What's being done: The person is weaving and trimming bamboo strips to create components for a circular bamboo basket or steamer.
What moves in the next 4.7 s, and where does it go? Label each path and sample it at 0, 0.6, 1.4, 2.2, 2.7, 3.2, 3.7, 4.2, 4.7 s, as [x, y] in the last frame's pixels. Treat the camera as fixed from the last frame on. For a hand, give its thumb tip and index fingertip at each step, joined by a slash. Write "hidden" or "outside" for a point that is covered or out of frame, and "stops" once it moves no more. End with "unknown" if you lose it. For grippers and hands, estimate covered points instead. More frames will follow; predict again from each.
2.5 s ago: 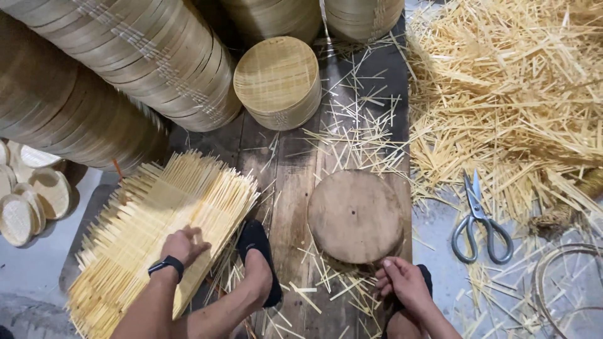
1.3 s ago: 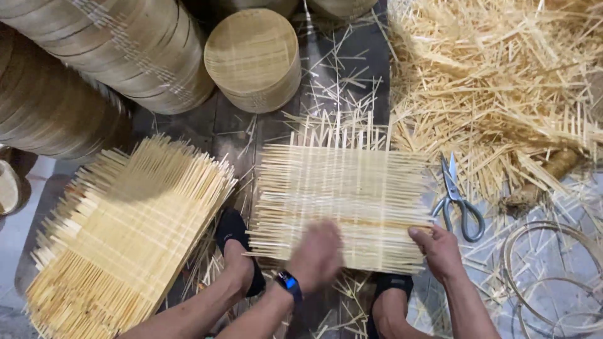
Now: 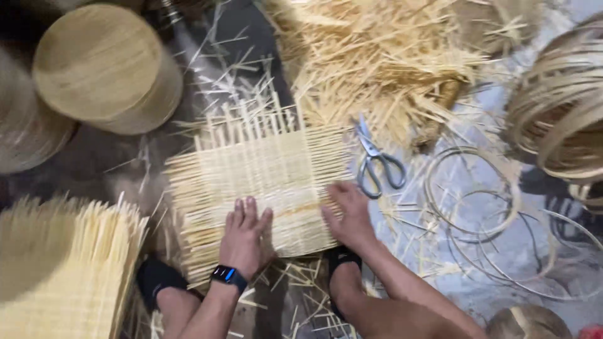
woven bamboo mat: [264, 193] [265, 184] [271, 187] [271, 187] [271, 187] [271, 187] [271, 187] [271, 187] [280, 195]
thin bamboo hoop: [471, 191] [500, 194] [265, 219] [260, 202] [265, 201] [264, 196] [260, 200] [260, 189] [262, 183]
left hand: [269, 244]/[271, 206] [271, 247]/[271, 201] [199, 196]/[216, 208] [220, 207]/[213, 199] [223, 205]/[216, 201] [221, 209]/[217, 204] [231, 168]/[224, 158] [251, 149]/[252, 146] [252, 138]/[251, 145]
right hand: [326, 204]/[334, 185] [475, 215]/[476, 211] [339, 127]/[332, 148] [312, 176]/[316, 165] [313, 175]/[318, 166] [315, 171]/[321, 166] [273, 226]/[275, 190] [259, 223]/[254, 206] [269, 138]/[268, 137]

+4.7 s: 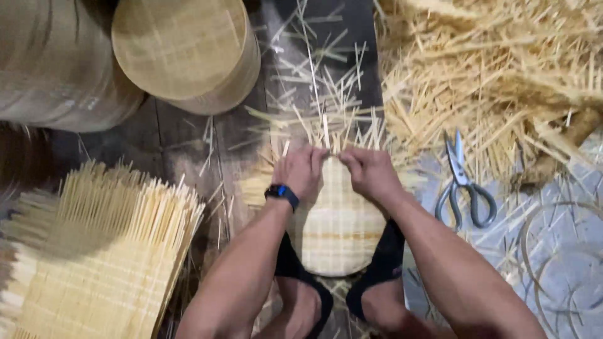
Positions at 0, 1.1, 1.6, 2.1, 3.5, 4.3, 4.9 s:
woven bamboo mat: [337, 212] [324, 216] [324, 219] [306, 184] [333, 211] [331, 218] [332, 218]
thin bamboo hoop: [337, 215] [325, 214] [324, 220] [306, 197] [339, 218] [340, 226] [343, 226]
large metal scissors: [463, 182] [463, 182] [463, 182] [463, 182] [415, 256] [407, 211] [392, 195]
left hand: [323, 148]/[318, 155] [282, 174]/[273, 170] [274, 168]/[273, 182] [300, 174]/[270, 167] [376, 223]/[339, 191] [366, 236]/[340, 198] [357, 254]/[363, 210]
right hand: [344, 154]/[342, 152] [289, 160]/[302, 161] [282, 165]/[305, 173] [524, 197]/[530, 192] [417, 267]/[429, 248] [417, 219]/[432, 210] [420, 216]/[421, 202]

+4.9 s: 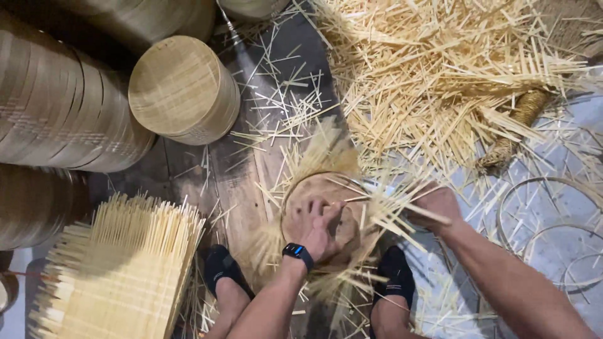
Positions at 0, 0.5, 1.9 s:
left hand: [341, 246]/[343, 205] [349, 243]/[348, 209] [350, 240]/[318, 194]
right hand: [415, 209]/[414, 195] [414, 194]/[419, 186] [400, 200]/[400, 185]

